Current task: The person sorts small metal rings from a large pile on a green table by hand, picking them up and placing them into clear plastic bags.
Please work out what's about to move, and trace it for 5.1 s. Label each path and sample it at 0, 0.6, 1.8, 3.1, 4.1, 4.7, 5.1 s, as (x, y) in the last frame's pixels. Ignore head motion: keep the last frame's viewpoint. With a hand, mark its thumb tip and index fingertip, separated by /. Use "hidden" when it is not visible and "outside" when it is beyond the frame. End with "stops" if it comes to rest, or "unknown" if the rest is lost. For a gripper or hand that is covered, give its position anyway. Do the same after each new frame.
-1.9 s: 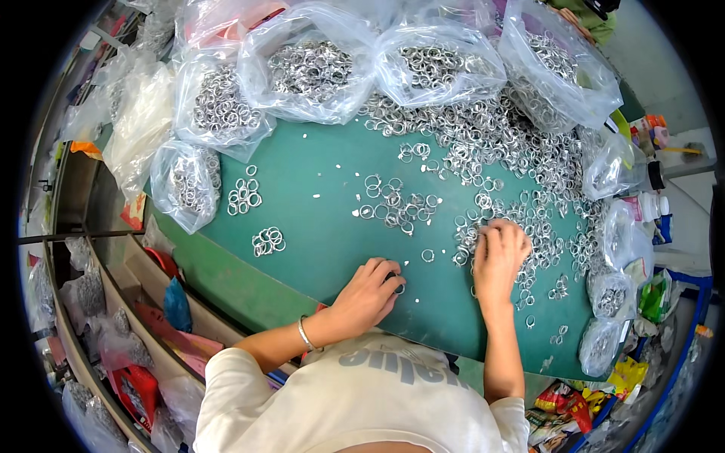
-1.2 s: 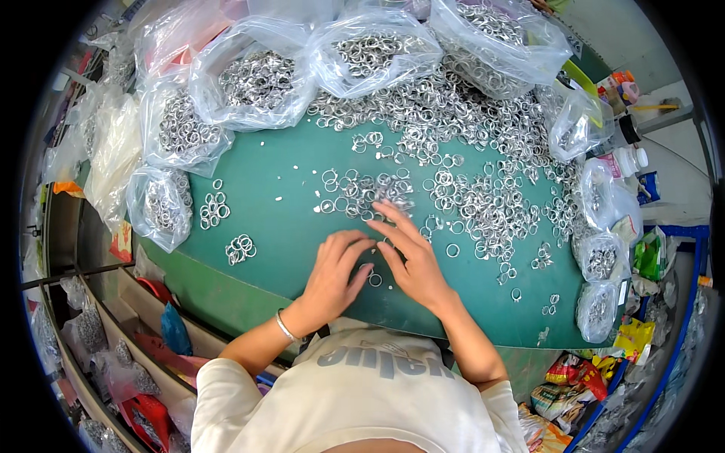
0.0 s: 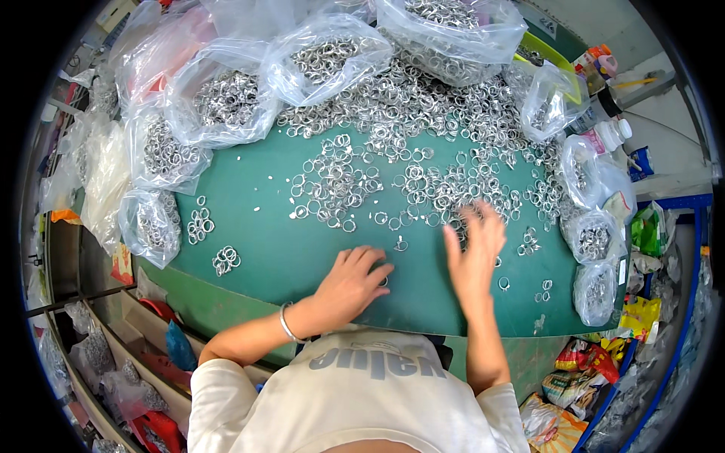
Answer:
silver ring: hidden hidden hidden hidden hidden (399, 238) (380, 264)
silver ring: hidden hidden hidden hidden hidden (394, 162) (376, 164)
left hand: (379, 285)/(389, 266) (362, 295)/(373, 280) (353, 296)/(368, 285) (359, 284)/(365, 261) (402, 185)/(411, 166) (392, 165)/(398, 158) (374, 166)/(375, 161)
right hand: (445, 233)/(462, 215) (396, 263)/(389, 240) (409, 212)/(407, 195) (407, 249)/(406, 243) (436, 192)/(433, 187) (408, 244)/(407, 239) (398, 229)/(403, 223)

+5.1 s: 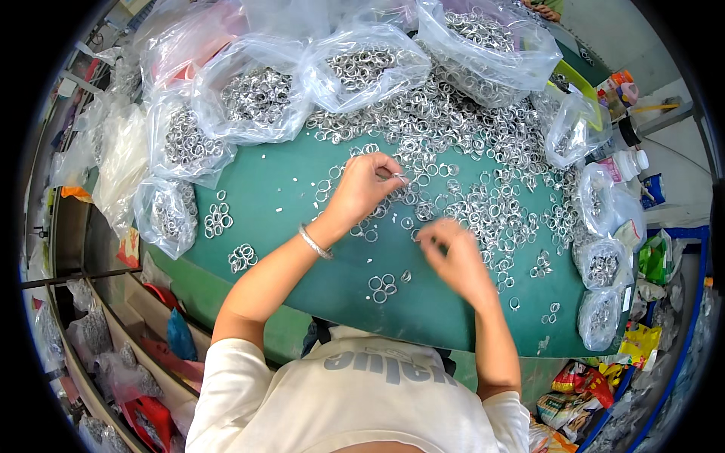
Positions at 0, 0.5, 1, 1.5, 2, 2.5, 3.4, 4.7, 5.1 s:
silver ring: (401, 177) (399, 188) (377, 152) hidden hidden hidden hidden hidden hidden
left hand: (399, 178)/(400, 173) (399, 187)/(404, 181) (374, 163)/(375, 159) (389, 271)/(405, 260) (399, 306)/(411, 290) (390, 305)/(404, 290) (410, 238)/(435, 225) (408, 313)/(425, 299) (398, 279)/(415, 261)
right hand: (418, 242)/(423, 237) (435, 190)/(440, 180) (441, 213)/(437, 210) (430, 286)/(428, 275) (470, 264)/(481, 250) (413, 247)/(431, 218) (439, 274)/(446, 270) (496, 234)/(525, 219) (435, 242)/(454, 209)

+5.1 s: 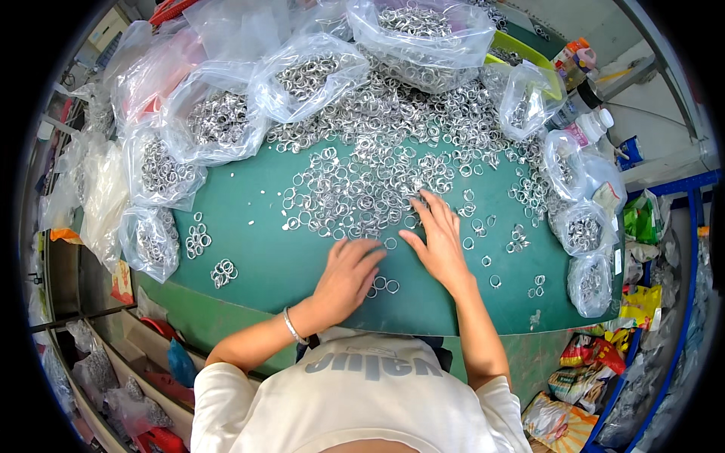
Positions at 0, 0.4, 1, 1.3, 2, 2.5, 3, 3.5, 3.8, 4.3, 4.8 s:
tangled bunch of silver rings: hidden hidden hidden hidden (443, 203) (464, 207) (425, 223) (424, 218) (423, 222) (418, 231) (415, 230)
left hand: (372, 274)/(385, 253) (371, 239)/(386, 216) (370, 222)/(376, 194) (358, 218)/(371, 195) (389, 205)/(393, 197) (394, 241)/(403, 226) (421, 239)/(425, 211) (417, 230)/(421, 209) (415, 225)/(420, 220) (411, 227)/(417, 234) (408, 226)/(417, 225)
right hand: (404, 233)/(418, 197) (406, 265)/(400, 248) (388, 216)/(397, 186) (401, 265)/(394, 244) (435, 212)/(441, 199) (467, 200)/(458, 195) (433, 225)/(430, 207) (438, 224)/(438, 215) (432, 227)/(432, 219) (432, 230)/(430, 222) (425, 233)/(422, 225)

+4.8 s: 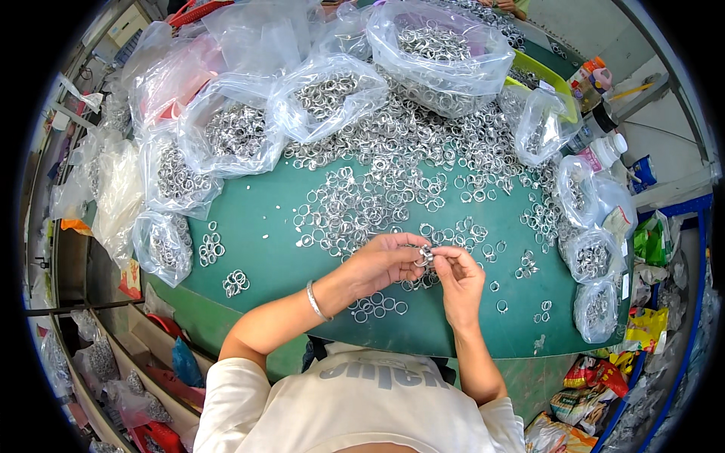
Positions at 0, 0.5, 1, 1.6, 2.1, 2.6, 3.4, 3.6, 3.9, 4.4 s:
tangled bunch of silver rings: (426, 254) (428, 255) (428, 260) (426, 268) (434, 258) (430, 262) (431, 277) (428, 285) (423, 290) (419, 292)
left hand: (420, 250)/(428, 249) (419, 262)/(428, 251) (418, 259)/(421, 255) (416, 261)/(422, 263) (405, 237)/(405, 220) (420, 271)/(421, 259) (421, 274)/(424, 272) (421, 283)/(423, 280) (416, 284)/(419, 281) (412, 281)/(417, 283)
right hand: (435, 257)/(433, 249) (436, 256)/(434, 246) (431, 262)/(428, 253) (430, 270)/(426, 262) (439, 254)/(437, 244) (433, 260)/(431, 251) (432, 279)/(433, 271) (429, 286)/(433, 281) (425, 292)/(428, 286) (423, 295)/(423, 288)

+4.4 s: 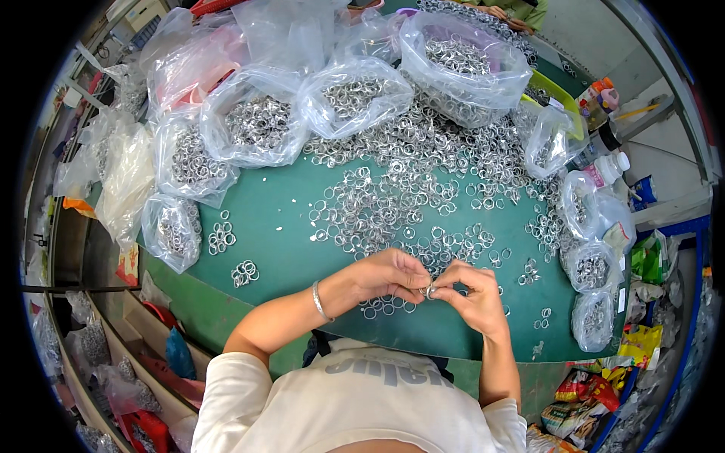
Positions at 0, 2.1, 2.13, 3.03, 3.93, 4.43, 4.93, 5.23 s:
silver ring: hidden hidden hidden hidden (450, 195) (442, 261) (418, 346) (418, 346)
left hand: (423, 280)/(427, 283) (390, 325)/(406, 308) (390, 325)/(406, 309) (415, 193)/(429, 184) (388, 208)/(393, 200) (419, 215)/(430, 207) (436, 168)/(448, 149) (427, 180)/(446, 164)
right hand: (433, 294)/(434, 287) (407, 312)/(405, 300) (404, 313)/(402, 302) (488, 231)/(492, 233) (451, 200)/(456, 197) (442, 264)/(442, 258) (457, 175)/(461, 156) (452, 214)/(450, 197)

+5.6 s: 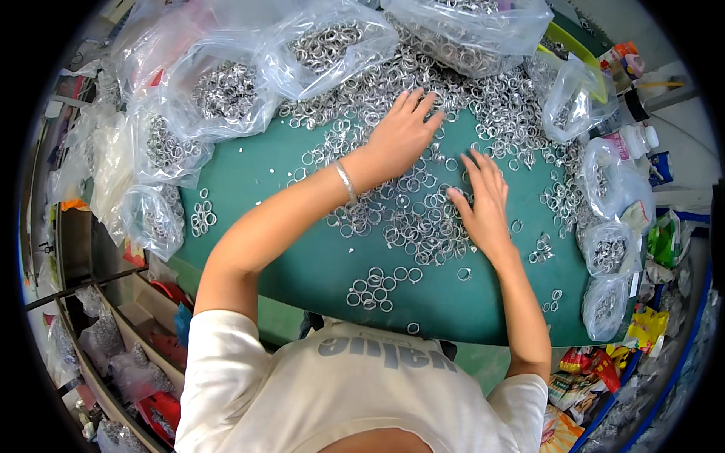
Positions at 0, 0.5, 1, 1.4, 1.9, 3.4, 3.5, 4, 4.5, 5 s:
silver ring: (413, 328) (413, 328) (413, 328) (413, 328) (413, 328) (413, 328) (413, 328) (417, 306) (420, 285) (410, 281)
silver ring: hidden hidden hidden hidden hidden (380, 193) (371, 223) (363, 275) (363, 269) hidden
left hand: (428, 137)/(445, 111) (403, 169)/(410, 158) (403, 176)/(410, 144) (386, 236)/(401, 218) (375, 240)/(393, 208) (370, 194)/(381, 182) (361, 224)/(376, 213) (359, 272)/(371, 264) (353, 273)/(368, 263) (369, 297)/(385, 277)
right hand: (454, 189)/(466, 158) (418, 171)/(420, 142) (416, 144)/(427, 122) (414, 228)/(410, 205) (431, 250)/(432, 224) (420, 239)/(420, 222) (412, 279)/(408, 255) (425, 302)/(426, 298) (425, 292)/(422, 281) (418, 290)/(413, 281)

